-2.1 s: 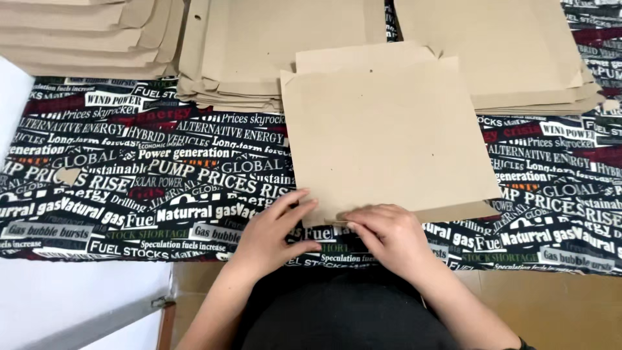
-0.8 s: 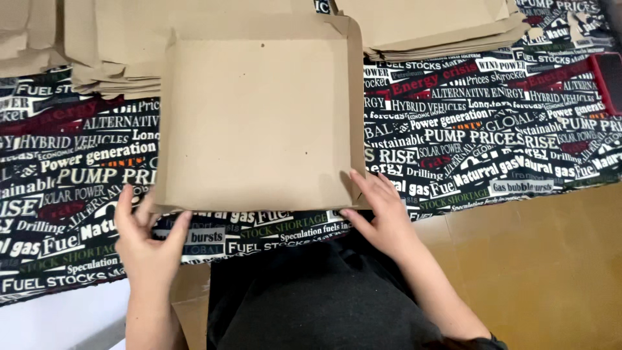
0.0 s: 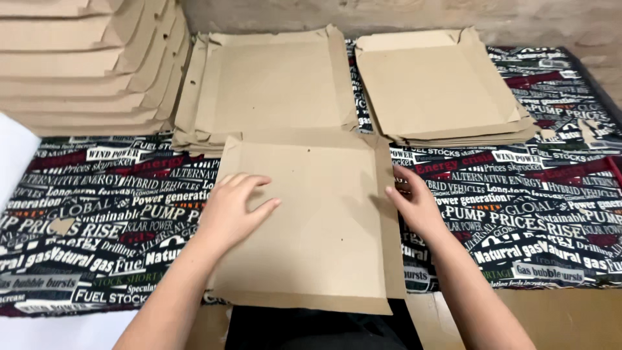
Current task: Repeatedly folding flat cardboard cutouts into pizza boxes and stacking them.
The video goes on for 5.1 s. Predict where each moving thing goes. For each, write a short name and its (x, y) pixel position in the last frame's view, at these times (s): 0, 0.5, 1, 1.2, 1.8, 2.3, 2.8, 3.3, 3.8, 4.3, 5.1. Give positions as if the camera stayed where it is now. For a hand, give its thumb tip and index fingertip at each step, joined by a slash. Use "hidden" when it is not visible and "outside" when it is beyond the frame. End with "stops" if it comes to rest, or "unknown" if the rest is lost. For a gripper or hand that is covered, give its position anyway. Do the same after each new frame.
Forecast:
brown cardboard pizza box base: (306, 222) (293, 223) (292, 228) (287, 226) (297, 224) (299, 222) (305, 220) (276, 175) (394, 152) (444, 152) (444, 151)
brown cardboard pizza box lid: (277, 83) (277, 83) (277, 83) (277, 83) (277, 83) (277, 83) (277, 83) (277, 83) (277, 83) (277, 83) (291, 75)
left hand: (275, 200)/(270, 181) (357, 144)/(360, 141) (357, 150)/(360, 143) (354, 149)/(362, 144) (248, 120)/(243, 106) (230, 169)/(232, 157) (244, 174)/(234, 154) (195, 158)/(181, 144) (323, 164)/(325, 146) (372, 168)/(372, 155) (310, 134)/(301, 136)
right hand: (387, 189)/(396, 166) (378, 145)/(374, 139) (368, 152)/(366, 140) (366, 160)/(371, 131) (354, 171)/(361, 136) (357, 167)/(365, 135) (391, 145)/(392, 131) (366, 166)/(362, 148) (473, 165)/(475, 150) (512, 159)/(524, 149) (386, 264)/(389, 243)

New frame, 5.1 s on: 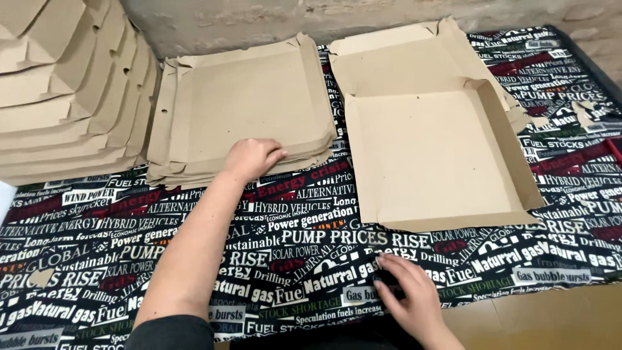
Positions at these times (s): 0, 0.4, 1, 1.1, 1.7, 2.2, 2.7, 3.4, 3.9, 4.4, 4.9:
brown cardboard pizza box lid: (248, 102) (249, 104) (249, 105) (243, 105) (192, 260) (146, 287) (133, 292) (151, 279) (132, 294) (147, 316) (159, 297)
left hand: (287, 152)/(280, 153) (289, 160)/(275, 152) (282, 144)/(276, 151) (275, 138)/(274, 141) (185, 317)/(193, 302) outside (231, 345)/(223, 340) (232, 340)/(227, 337) outside/(225, 321) outside outside/(133, 348)
right hand: (376, 284)/(378, 261) (379, 277)/(379, 263) (380, 277)/(379, 264) (380, 276)/(379, 264) (289, 326)/(282, 287) (257, 337)/(242, 328) (234, 347)/(235, 333) (240, 333)/(240, 326) (254, 348)/(250, 346) outside (309, 283)/(284, 276)

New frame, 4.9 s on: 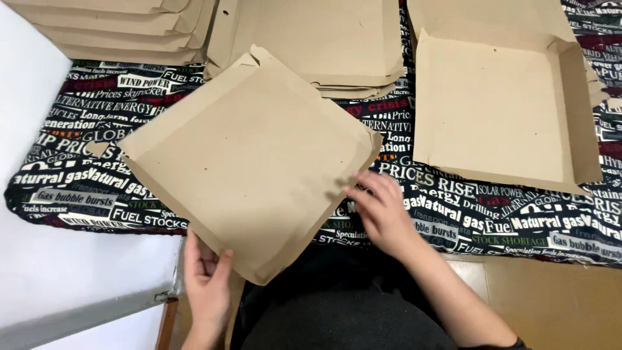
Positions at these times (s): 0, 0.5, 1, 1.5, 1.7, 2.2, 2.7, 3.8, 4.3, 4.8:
brown cardboard pizza box lid: (253, 163) (232, 138) (277, 162) (237, 141) (279, 122) (303, 120) (302, 115) (314, 143) (273, 148) (268, 141)
left hand: (229, 254)/(191, 226) (178, 219)/(151, 186) (172, 227)/(201, 176) (186, 200)/(165, 177) (199, 134)/(197, 128) (268, 199)/(261, 179) (249, 215)/(252, 210) (213, 199)/(217, 196) (299, 288)/(285, 252) (267, 264)/(266, 261)
right hand: (363, 203)/(346, 188) (366, 188)/(356, 175) (331, 280)/(327, 266) (316, 288)/(305, 244) (314, 265)/(308, 233) (288, 230)/(277, 199) (275, 206)/(277, 205) (315, 278)/(306, 243) (299, 264)/(291, 236) (284, 245)/(284, 238)

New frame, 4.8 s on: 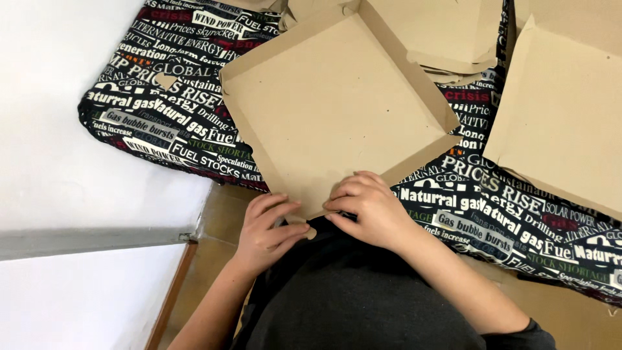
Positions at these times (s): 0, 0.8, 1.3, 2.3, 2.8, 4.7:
brown cardboard pizza box base: (573, 119) (573, 119) (573, 119) (573, 119) (573, 119) (469, 188)
brown cardboard pizza box lid: (335, 107) (340, 105) (348, 116) (374, 124) (387, 139) (280, 107)
left hand: (307, 230)/(308, 227) (315, 215)/(319, 199) (298, 213)/(303, 206) (291, 190)/(264, 152) (288, 175)/(269, 142) (296, 215)/(277, 165)
right hand: (327, 216)/(328, 209) (320, 213)/(321, 208) (341, 229)/(341, 202) (461, 238)/(468, 219) (453, 230)/(468, 206) (401, 254)/(409, 254)

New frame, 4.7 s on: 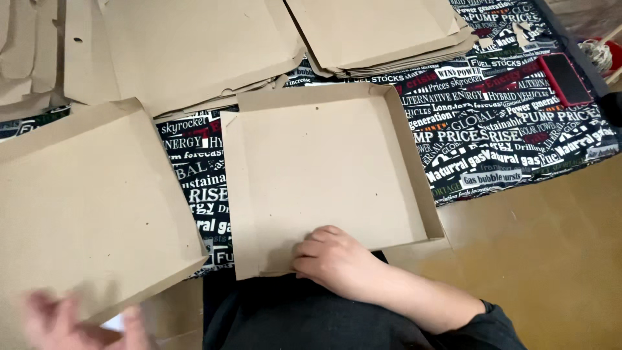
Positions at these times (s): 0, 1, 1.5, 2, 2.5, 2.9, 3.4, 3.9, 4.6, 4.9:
brown cardboard pizza box base: (326, 177) (296, 170) (294, 164) (297, 157) (309, 148) (301, 154) (275, 171) hidden hidden hidden
brown cardboard pizza box lid: (87, 214) (72, 234) (70, 229) (81, 223) (99, 216) (65, 220) (1, 210) (246, 190) (274, 172) (284, 170)
left hand: (172, 305)/(117, 273) (274, 271)/(248, 235) (128, 316)/(59, 300) (122, 316)/outside outside/(33, 319) outside outside (404, 244)/(403, 228) (172, 202)/(165, 183) (203, 212)/(180, 183)
right hand: (294, 274)/(301, 269) (378, 245)/(387, 194) (365, 234)/(376, 191) (362, 222)/(375, 181) (365, 210)/(380, 176) (359, 215)/(373, 181) (351, 232)/(360, 189) (355, 235)/(361, 195) (361, 224)/(371, 175) (380, 207)/(382, 166)

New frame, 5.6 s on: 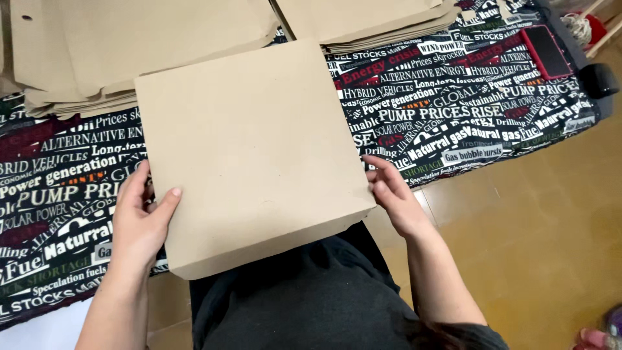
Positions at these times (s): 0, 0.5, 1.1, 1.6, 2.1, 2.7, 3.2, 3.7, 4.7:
brown cardboard pizza box lid: (253, 156) (251, 153) (252, 152) (253, 152) (258, 157) (273, 163) (276, 165) (280, 162) (282, 159)
left hand: (175, 190)/(146, 159) (179, 189)/(148, 161) (181, 190)/(150, 162) (181, 191)/(149, 164) (182, 148)/(160, 127) (171, 92)/(150, 84) (157, 87)/(149, 85) (159, 84)/(154, 82) (159, 80)/(163, 87)
right hand: (374, 184)/(365, 160) (366, 197)/(369, 163) (377, 191)/(372, 178) (371, 195)/(373, 180) (351, 165)/(355, 136) (311, 50)/(314, 48) (317, 52)/(318, 48) (322, 48)/(325, 44) (320, 38)/(303, 32)

